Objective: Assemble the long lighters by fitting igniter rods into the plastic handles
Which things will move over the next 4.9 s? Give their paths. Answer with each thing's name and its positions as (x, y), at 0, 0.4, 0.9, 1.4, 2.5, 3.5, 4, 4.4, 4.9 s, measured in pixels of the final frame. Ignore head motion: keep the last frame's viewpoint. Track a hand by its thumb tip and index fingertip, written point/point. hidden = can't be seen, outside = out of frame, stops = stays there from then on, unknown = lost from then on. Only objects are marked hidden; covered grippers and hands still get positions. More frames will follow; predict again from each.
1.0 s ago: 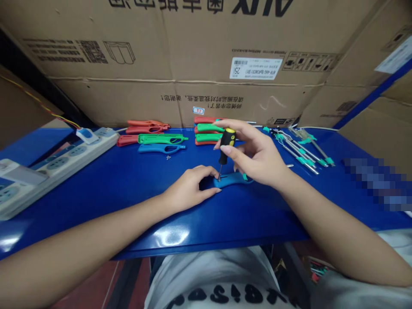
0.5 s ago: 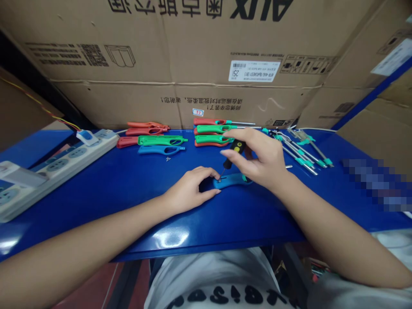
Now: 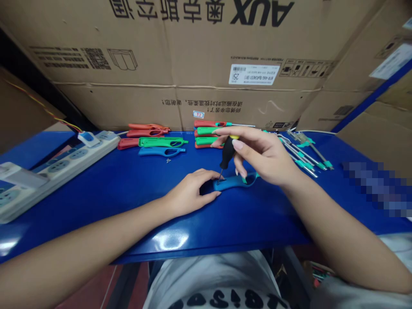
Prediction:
black and yellow screwdriver: (227, 155) (227, 152) (232, 155) (222, 151) (227, 158) (225, 160) (232, 161) (298, 114) (282, 148)
blue long lighter: (237, 181) (237, 180) (237, 180) (236, 181) (237, 181) (233, 182) (226, 184) (229, 173) (233, 160)
left hand: (220, 193)/(224, 181) (220, 193)/(225, 180) (220, 192)/(226, 179) (220, 193)/(226, 180) (222, 193)/(226, 179) (221, 192)/(226, 181) (221, 192)/(226, 180) (201, 182)/(207, 166) (204, 158)/(207, 153)
right hand: (232, 144)/(216, 134) (228, 146)/(216, 131) (222, 155)/(217, 135) (227, 146)/(214, 130) (229, 149)/(215, 140) (223, 156)/(211, 148) (216, 162)/(211, 148) (279, 118)/(284, 116) (276, 155)/(279, 149)

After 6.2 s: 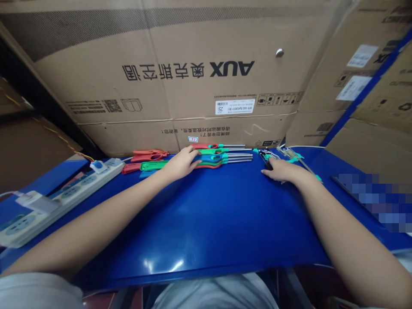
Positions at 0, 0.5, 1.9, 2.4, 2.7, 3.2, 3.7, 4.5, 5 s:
blue handle half: hidden hidden (157, 171) (210, 197) (208, 194) (207, 190) (207, 187) (202, 184) (202, 184)
blue handle half: hidden hidden hidden hidden hidden (211, 195) (215, 206) (216, 199) (204, 197)
left hand: (199, 161)/(200, 157) (201, 163)/(199, 155) (151, 172)/(155, 170) (204, 204)/(213, 190) (205, 202)/(211, 185) (201, 199)/(205, 183) (200, 188)/(203, 179) (209, 205)/(215, 196) (197, 201)/(202, 196)
right hand: (261, 170)/(267, 169) (262, 169)/(267, 168) (243, 167)/(241, 168) (230, 198)/(228, 198) (232, 202)/(230, 198) (227, 191)/(228, 191) (228, 196)/(244, 197) (278, 165)/(280, 166) (262, 149)/(267, 152)

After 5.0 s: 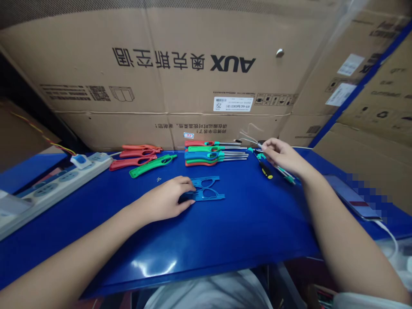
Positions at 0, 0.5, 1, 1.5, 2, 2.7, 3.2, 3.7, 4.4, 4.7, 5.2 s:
metal igniter rod with wires: (267, 152) (229, 178) (228, 190) (224, 196) (223, 195) stops
left hand: (193, 200)/(198, 194) (204, 193)/(203, 172) (200, 185)/(201, 185) (194, 191)/(197, 193) (194, 193)/(199, 195) (193, 192)/(197, 195) (194, 194)/(199, 196) (196, 196)/(200, 198) (197, 196)/(198, 199) (194, 199)/(197, 197) (193, 198)/(193, 198)
right hand: (259, 148)/(263, 151) (227, 181)/(229, 182) (227, 196)/(227, 194) (224, 204)/(224, 197) (224, 197)/(226, 197) stops

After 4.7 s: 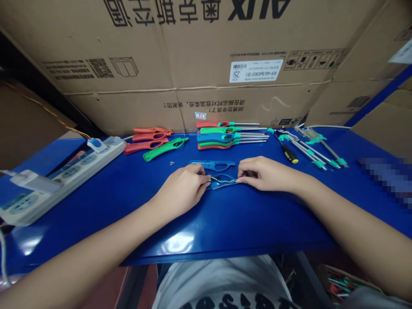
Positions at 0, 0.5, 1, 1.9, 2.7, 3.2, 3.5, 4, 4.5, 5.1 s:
blue handle half: (214, 182) (214, 182) (214, 182) (220, 187) (222, 189) (219, 188) (221, 187) (224, 186) (223, 183) (221, 184)
metal igniter rod with wires: (238, 181) (237, 181) (237, 181) (232, 187) (234, 188) (233, 187) (248, 181) (243, 182) (245, 177) (244, 180)
left hand: (209, 183)/(211, 181) (208, 183)/(208, 182) (208, 182)/(209, 178) (217, 185)/(221, 185) (217, 193)/(223, 187) (219, 194)/(224, 185) (217, 194)/(225, 182) (216, 192)/(224, 189) (213, 190)/(223, 186) (211, 189)/(222, 187)
right hand: (238, 182)/(242, 183) (238, 182)/(242, 183) (238, 181)/(242, 183) (229, 186)/(228, 185) (228, 184)/(230, 186) (230, 181)/(229, 185) (242, 186)/(236, 185) (235, 189)/(232, 187) (250, 178)/(247, 177) (246, 185)/(249, 181)

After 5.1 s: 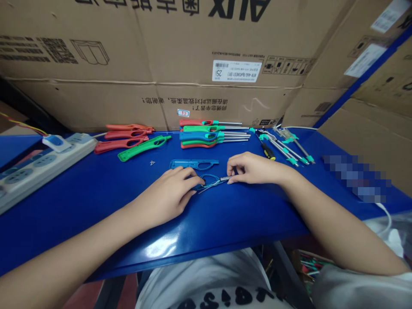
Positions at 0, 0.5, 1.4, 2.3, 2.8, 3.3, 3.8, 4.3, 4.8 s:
metal igniter rod with wires: (227, 179) (225, 180) (225, 179) (224, 179) (225, 180) (222, 182) (227, 179) (218, 182) (220, 182)
right hand: (228, 183)/(231, 179) (225, 182)/(232, 180) (227, 180)/(234, 183) (227, 180)/(233, 182) (228, 180)/(234, 182) (220, 181)/(232, 179) (211, 192)/(207, 192) (215, 179)/(220, 176) (210, 183)/(209, 182)

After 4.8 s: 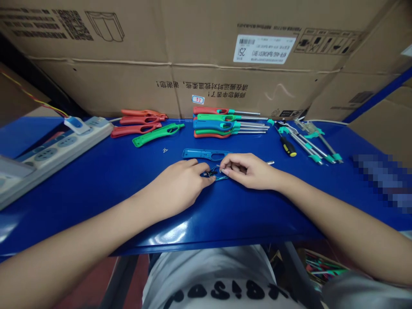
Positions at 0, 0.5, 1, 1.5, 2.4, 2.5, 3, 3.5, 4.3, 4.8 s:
metal igniter rod with wires: (234, 174) (233, 174) (231, 175) (232, 175) (232, 173) (232, 173) (235, 174) (236, 174) (244, 176) (246, 176)
left hand: (204, 182)/(215, 180) (204, 182)/(215, 180) (202, 185)/(212, 180) (200, 184)/(214, 179) (198, 181)/(213, 181) (198, 182)/(214, 181) (198, 181)/(209, 172) (198, 181)/(204, 181) (205, 183)/(210, 173) (213, 180)/(215, 182)
right hand: (224, 174)/(223, 174) (227, 180)/(228, 179) (225, 174)/(228, 176) (228, 177)/(230, 182) (224, 178)/(221, 178) (224, 178)/(219, 178) (226, 179)/(220, 180) (225, 181)/(219, 181) (284, 131)/(282, 131) (285, 132)/(279, 125)

